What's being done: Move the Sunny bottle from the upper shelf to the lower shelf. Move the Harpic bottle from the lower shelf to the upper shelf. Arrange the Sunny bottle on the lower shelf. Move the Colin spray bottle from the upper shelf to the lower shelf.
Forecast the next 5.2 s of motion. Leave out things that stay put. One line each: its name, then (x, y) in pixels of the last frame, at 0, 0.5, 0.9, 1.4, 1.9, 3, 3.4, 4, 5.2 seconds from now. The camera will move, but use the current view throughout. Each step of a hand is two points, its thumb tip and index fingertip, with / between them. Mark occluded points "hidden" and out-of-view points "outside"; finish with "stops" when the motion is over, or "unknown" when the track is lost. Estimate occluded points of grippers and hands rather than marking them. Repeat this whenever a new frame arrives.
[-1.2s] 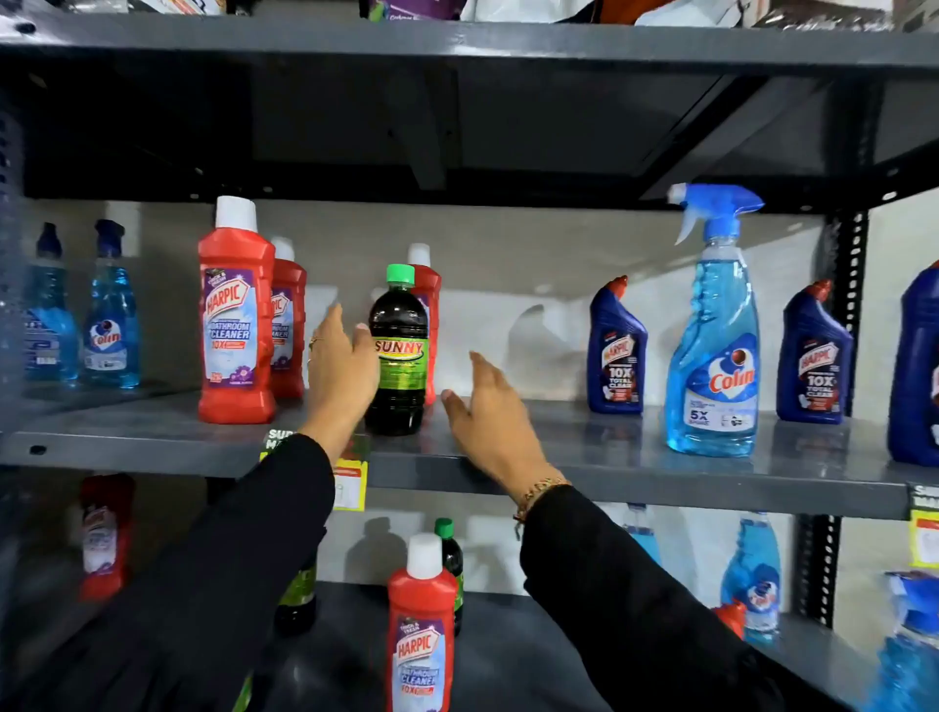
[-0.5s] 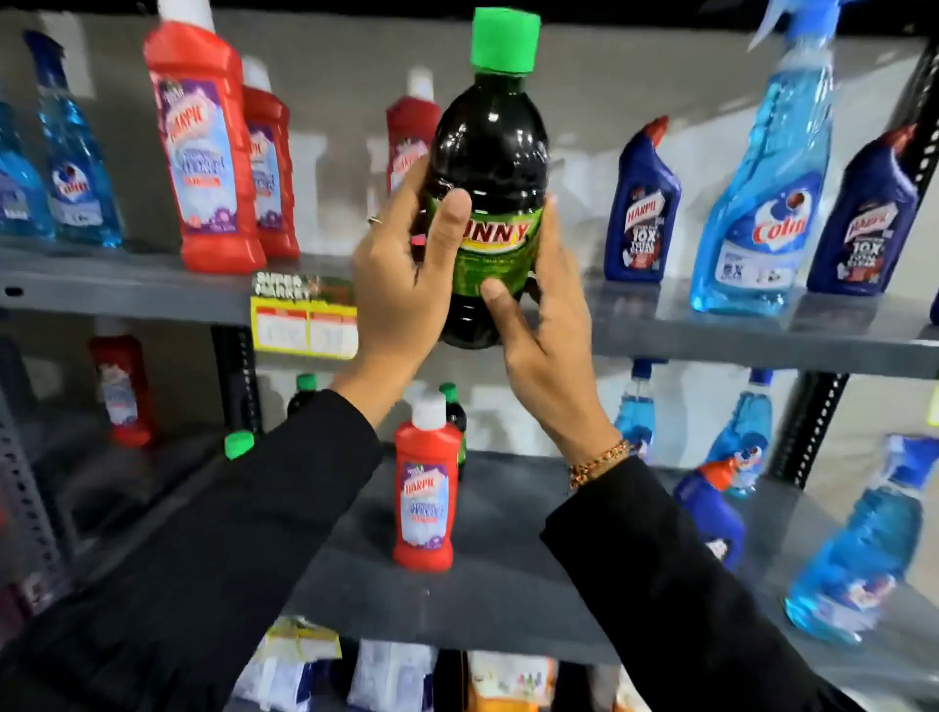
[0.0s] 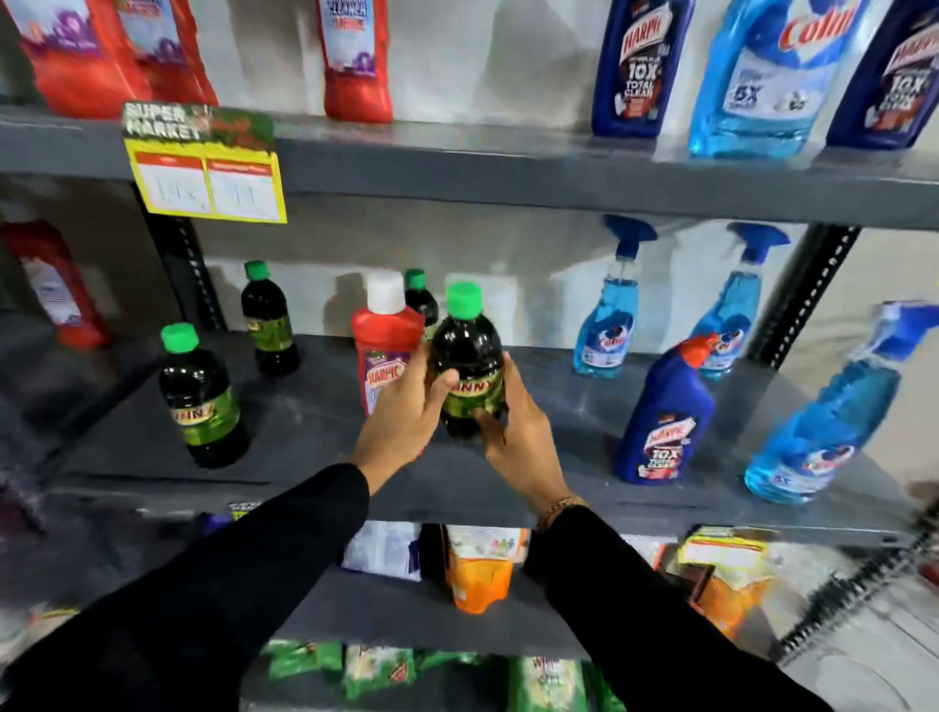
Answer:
dark Sunny bottle with green cap: (467, 367) (483, 391) (478, 399) (478, 399) (478, 399) (476, 391) (441, 394) (417, 384) (417, 384)
red Harpic bathroom cleaner bottle: (386, 352) (386, 352) (385, 357) (340, 332) outside (310, 8) stops
blue Colin spray bottle: (770, 59) (770, 59) (770, 59) (770, 59) (770, 59) (770, 59) (770, 59) (770, 59) outside
left hand: (455, 367)/(443, 332) (468, 391)/(461, 367) (377, 345)/(367, 328) (320, 338)/(308, 320) outside (457, 390)/(449, 365) (434, 387)/(424, 367) (380, 379)/(376, 371) outside
right hand: (478, 410)/(500, 352) (477, 433)/(502, 387) (386, 411)/(421, 386) (371, 396)/(401, 358) outside (465, 428)/(495, 380) (454, 427)/(461, 385) (436, 399)/(455, 359) outside

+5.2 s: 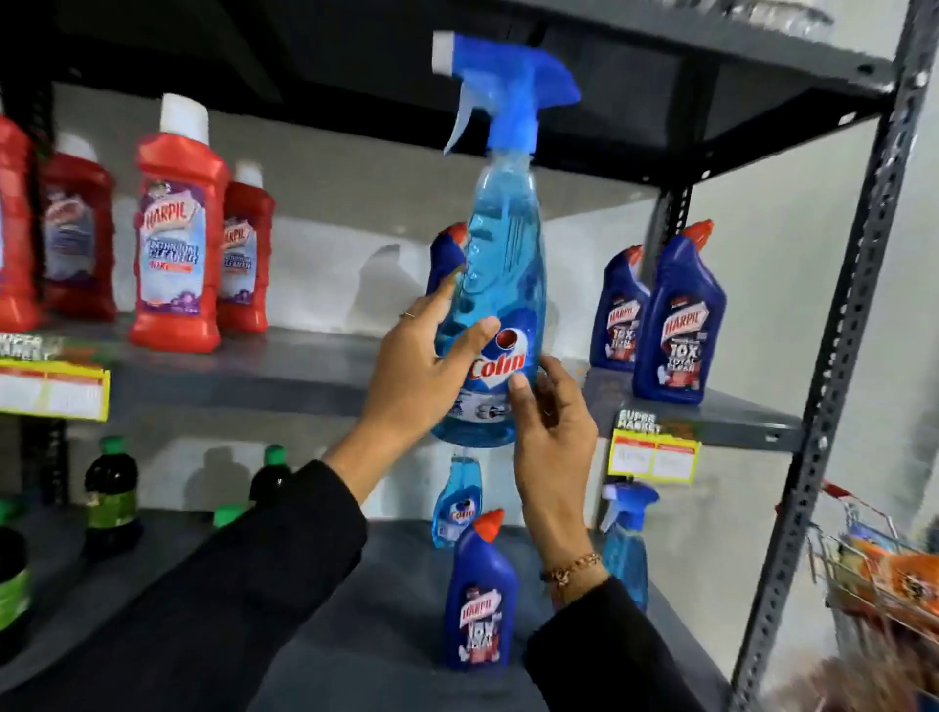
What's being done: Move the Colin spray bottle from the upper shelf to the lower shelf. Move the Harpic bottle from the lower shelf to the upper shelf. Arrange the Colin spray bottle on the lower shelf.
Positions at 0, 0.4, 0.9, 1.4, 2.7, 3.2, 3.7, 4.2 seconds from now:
blue Colin spray bottle: (494, 272) (405, 560) (372, 558) (379, 543) (379, 543) (379, 543) (390, 563) (478, 566)
dark blue Harpic toilet cleaner bottle: (480, 595) (480, 595) (480, 595) (483, 590) (478, 300) (477, 314) stops
left hand: (495, 315)/(471, 265) (408, 599)/(380, 527) (375, 593)/(347, 554) (473, 595)/(458, 569) (459, 299)/(456, 267) (367, 483)/(361, 476) (396, 551)/(378, 518) (486, 557)/(470, 527)
right hand: (515, 377)/(531, 347) (415, 625)/(434, 595) (407, 616)/(405, 603) (465, 652)/(490, 607) (470, 331)/(489, 305) (438, 519)/(440, 510) (398, 597)/(412, 572) (495, 602)/(501, 577)

